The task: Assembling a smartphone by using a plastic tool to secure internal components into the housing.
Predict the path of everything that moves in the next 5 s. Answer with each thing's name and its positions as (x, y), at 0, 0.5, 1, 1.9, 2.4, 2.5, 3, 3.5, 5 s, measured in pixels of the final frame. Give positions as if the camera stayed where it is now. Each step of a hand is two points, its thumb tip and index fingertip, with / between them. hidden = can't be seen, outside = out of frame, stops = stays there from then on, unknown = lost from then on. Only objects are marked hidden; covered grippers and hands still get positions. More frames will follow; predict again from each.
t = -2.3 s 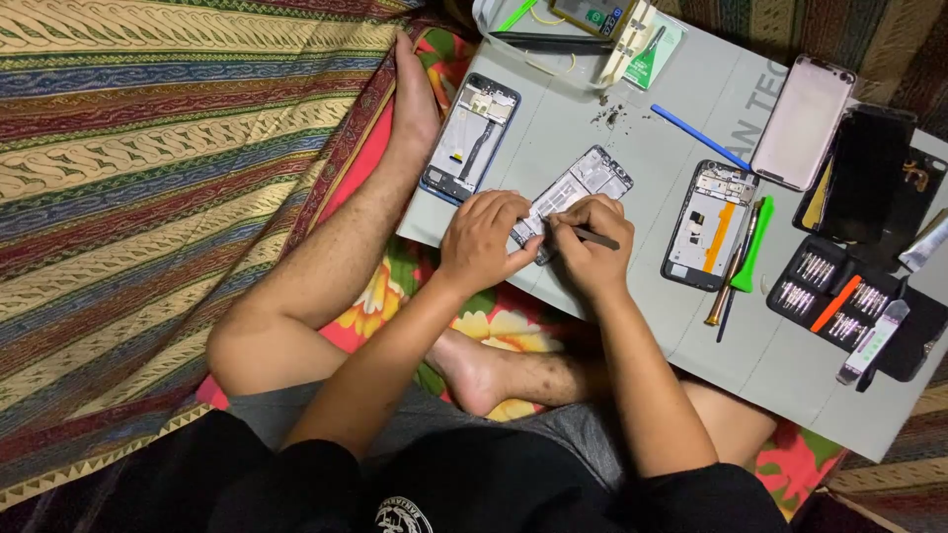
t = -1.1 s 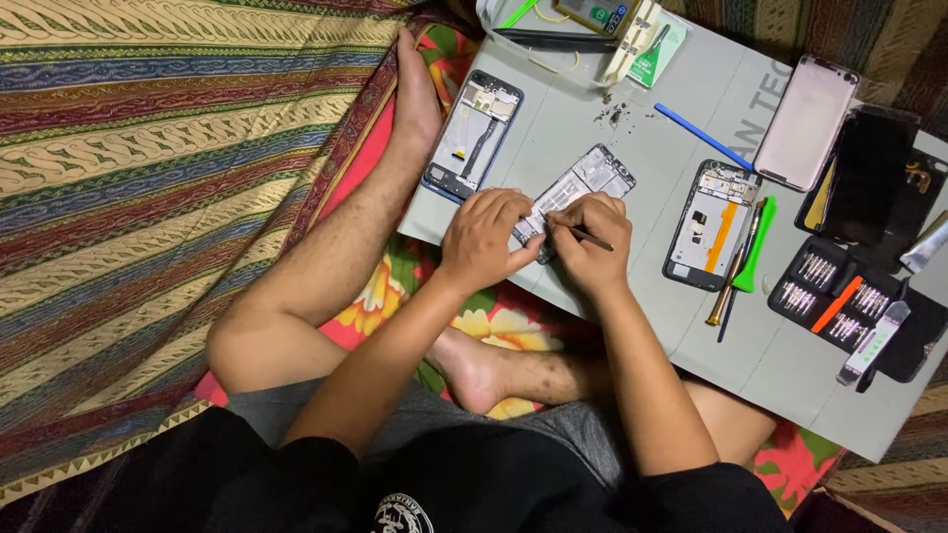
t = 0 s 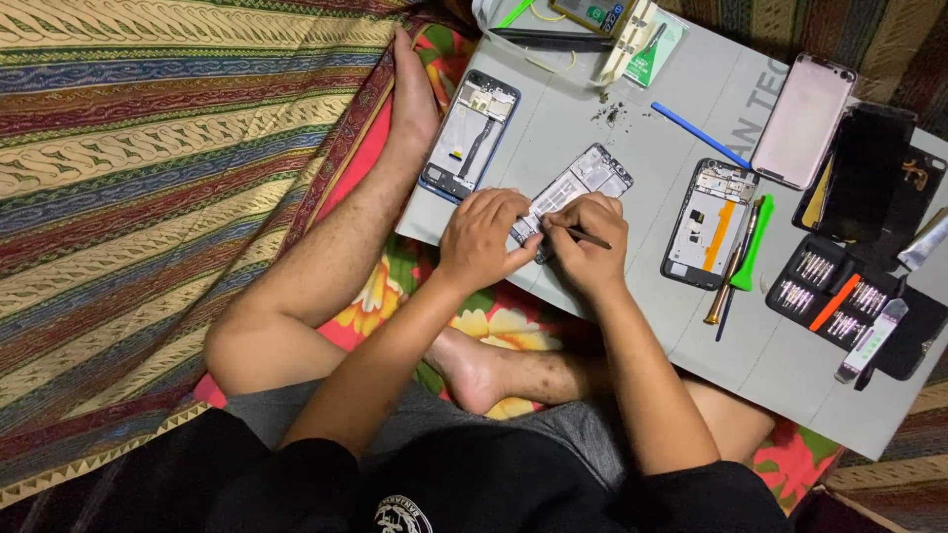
dark tweezers: (582, 234) (582, 234) (583, 233) (583, 234) (585, 233) (585, 233) (586, 234) (597, 227) (629, 208)
left hand: (394, 30)/(445, 63) (392, 26)/(442, 67) (396, 29)/(442, 62) (395, 31)/(455, 35) (395, 33)/(454, 45) (395, 29)/(450, 56) (393, 33)/(450, 53) (394, 25)/(447, 60) (393, 25)/(453, 47)
right hand: (551, 226)/(565, 235) (551, 223)/(565, 232) (554, 221)/(566, 231) (553, 221)/(568, 232) (552, 223)/(567, 234) (552, 225)/(568, 234) (552, 223)/(567, 233) (559, 217)/(567, 223) (592, 199)/(602, 199)

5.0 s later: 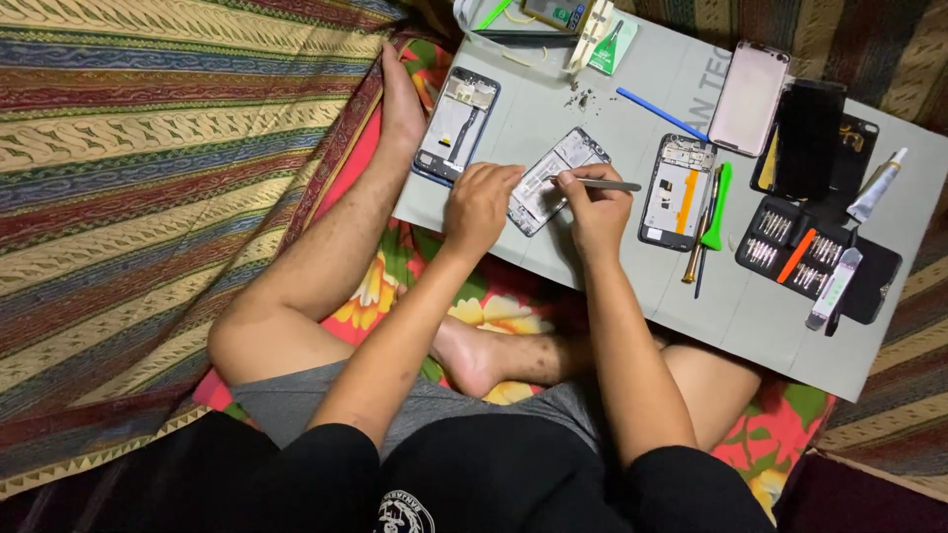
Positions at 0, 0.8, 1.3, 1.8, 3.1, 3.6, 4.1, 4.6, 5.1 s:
silver phone midframe with white label: (554, 182) (556, 189) (561, 186) (559, 190) (563, 191) (568, 195) (566, 196) (546, 212) (544, 214)
dark tweezers: (598, 184) (594, 187) (601, 185) (595, 186) (602, 211) (612, 237) (608, 240) (602, 243) (595, 249)
right hand: (566, 179)/(574, 179) (565, 179)/(567, 184) (571, 177)/(571, 183) (565, 178)/(565, 187) (575, 197)/(580, 187) (593, 227)/(597, 216) (591, 229)/(596, 228) (586, 231)/(589, 237) (578, 234)/(582, 244)

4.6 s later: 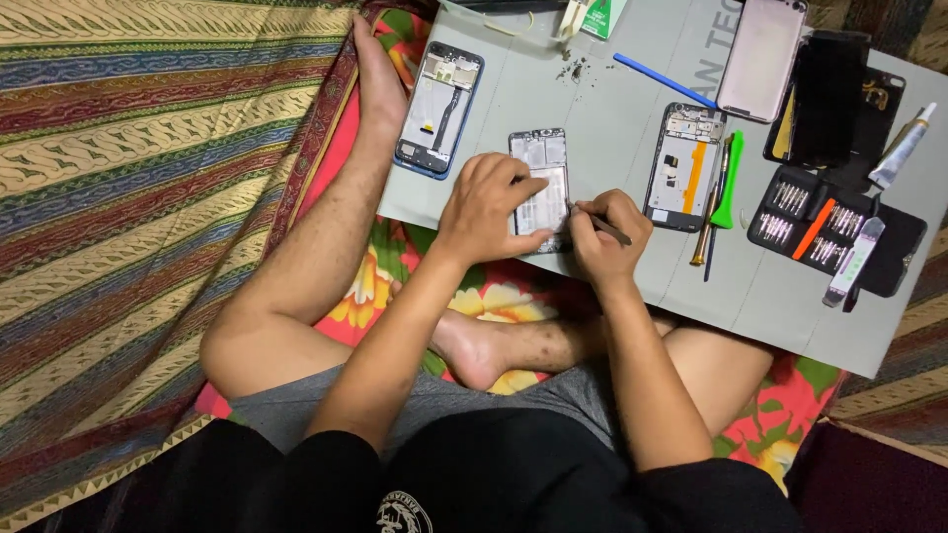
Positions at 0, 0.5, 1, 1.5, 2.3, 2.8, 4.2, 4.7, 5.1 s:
left hand: (352, 18)/(411, 14) (352, 8)/(406, 7) (355, 21)/(411, 9) (356, 24)/(407, 13) (357, 26)/(410, 13) (355, 25)/(409, 15) (356, 26)/(417, 20) (357, 27)/(411, 39) (356, 24)/(410, 15)

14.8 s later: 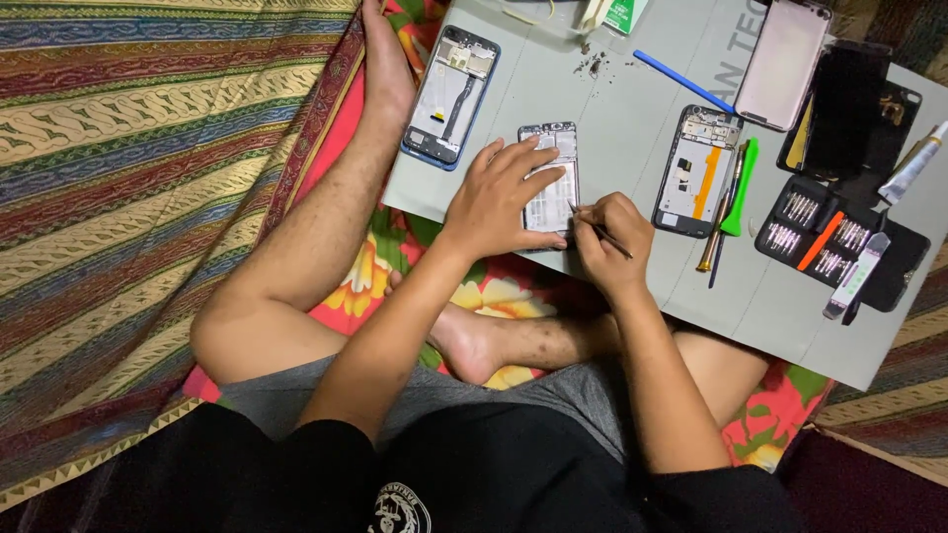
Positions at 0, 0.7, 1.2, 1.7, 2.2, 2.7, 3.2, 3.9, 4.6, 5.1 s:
left hand: outside outside outside (367, 1)/outside outside outside/(415, 9) outside (368, 1)/outside (371, 2)/outside outside

